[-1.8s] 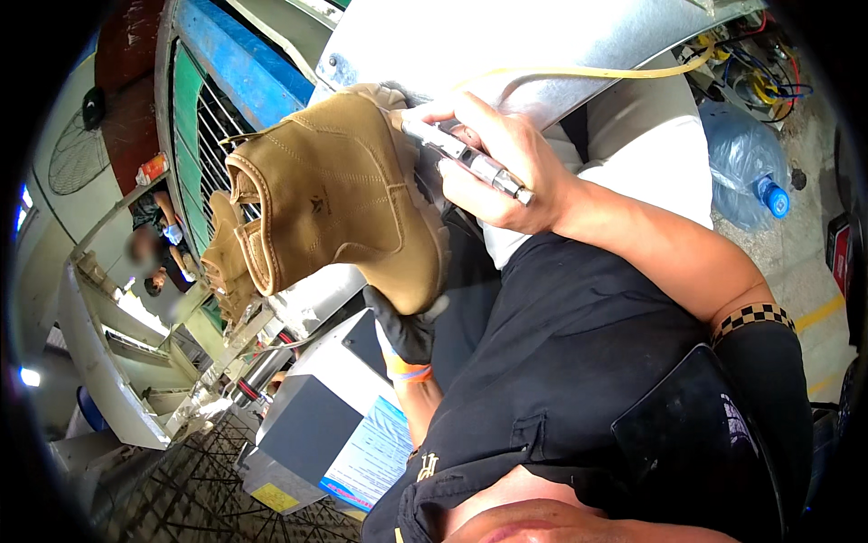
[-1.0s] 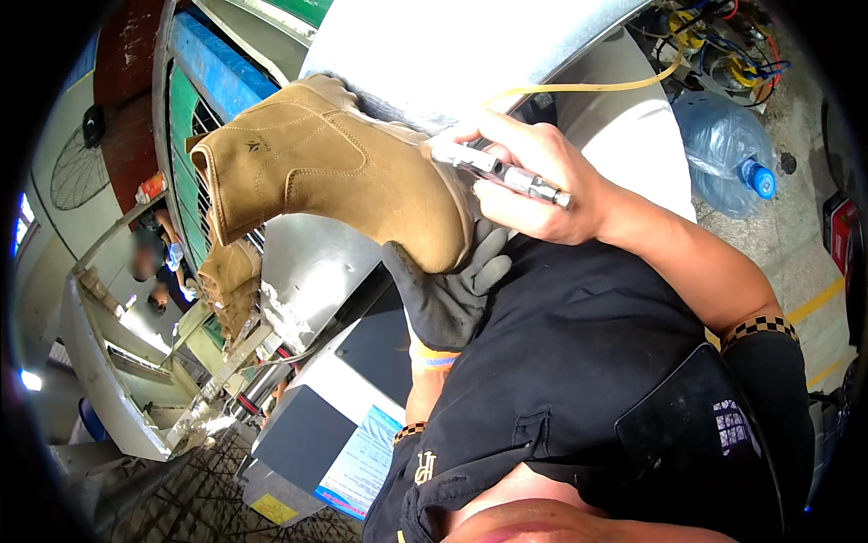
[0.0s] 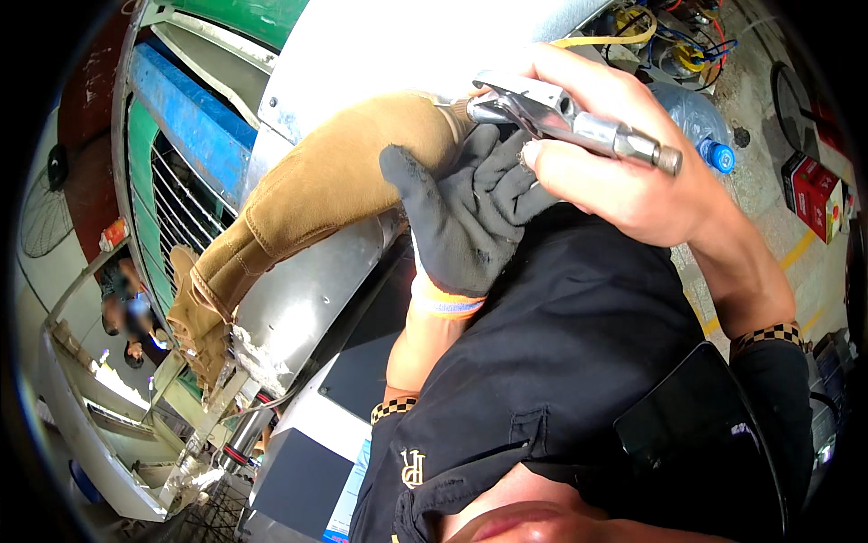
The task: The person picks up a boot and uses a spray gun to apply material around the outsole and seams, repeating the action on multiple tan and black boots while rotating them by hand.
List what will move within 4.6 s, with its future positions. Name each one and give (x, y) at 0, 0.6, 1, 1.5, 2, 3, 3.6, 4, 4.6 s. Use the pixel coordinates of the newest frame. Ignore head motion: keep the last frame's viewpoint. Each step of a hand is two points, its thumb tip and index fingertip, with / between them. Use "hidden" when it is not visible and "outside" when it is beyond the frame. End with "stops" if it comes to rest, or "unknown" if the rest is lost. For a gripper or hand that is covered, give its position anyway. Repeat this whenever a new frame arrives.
tan suede boot: (332, 183) (315, 206) (313, 209) (322, 219) outside hidden hidden hidden hidden
silver spray gun with yellow hose: (559, 118) (510, 153) (455, 62) (439, 46) outside outside outside outside outside
tan suede boot: (194, 323) (194, 323) (194, 323) (194, 323) (203, 286) (208, 270) (228, 270) (261, 283) (230, 340)
left hand: (372, 161)/(501, 114) (386, 147)/(473, 96) (246, 325)/(186, 290) (276, 279)/(230, 254) unknown
right hand: (545, 149)/(505, 105) (520, 173)/(478, 112) (438, 86)/(422, 67) (425, 60)/(409, 54) outside outside outside outside (463, 2)/outside

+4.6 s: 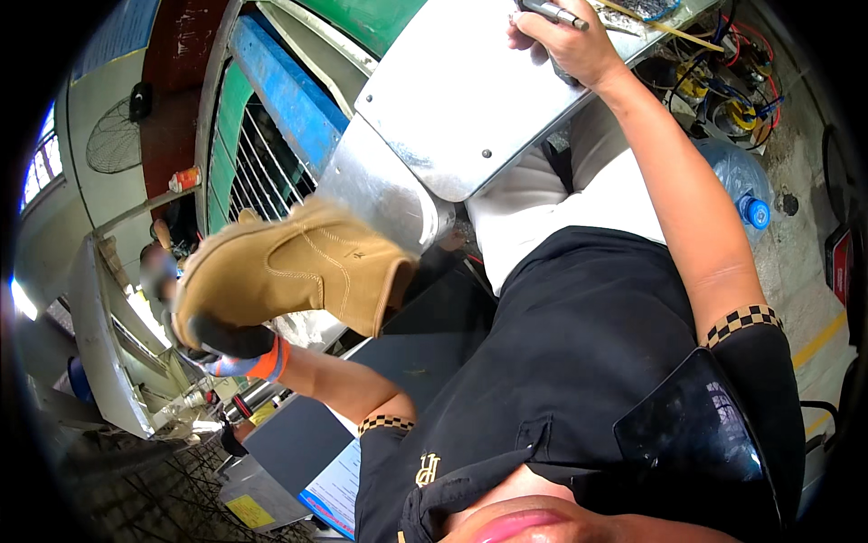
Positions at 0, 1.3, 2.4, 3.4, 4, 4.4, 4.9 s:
silver spray gun with yellow hose: (545, 11) (437, 122) (474, 158) (454, 196) (498, 198) (531, 161) (529, 165)
tan suede boot: (292, 271) (347, 167) (334, 187) (361, 202) (367, 191) (382, 195) (381, 194)
left hand: (202, 297)/(180, 286) (227, 145)/(269, 79) (268, 218)/(271, 193) (381, 285)/(409, 260) (404, 252)/(454, 224) (414, 218)/(511, 182) (426, 148)/(513, 120)
right hand: (531, 45)/(503, 20) (430, 146)/(397, 103) (460, 176)/(446, 138) (449, 214)/(433, 170) (494, 221)/(465, 184) (522, 190)/(502, 164) (517, 189)/(505, 145)

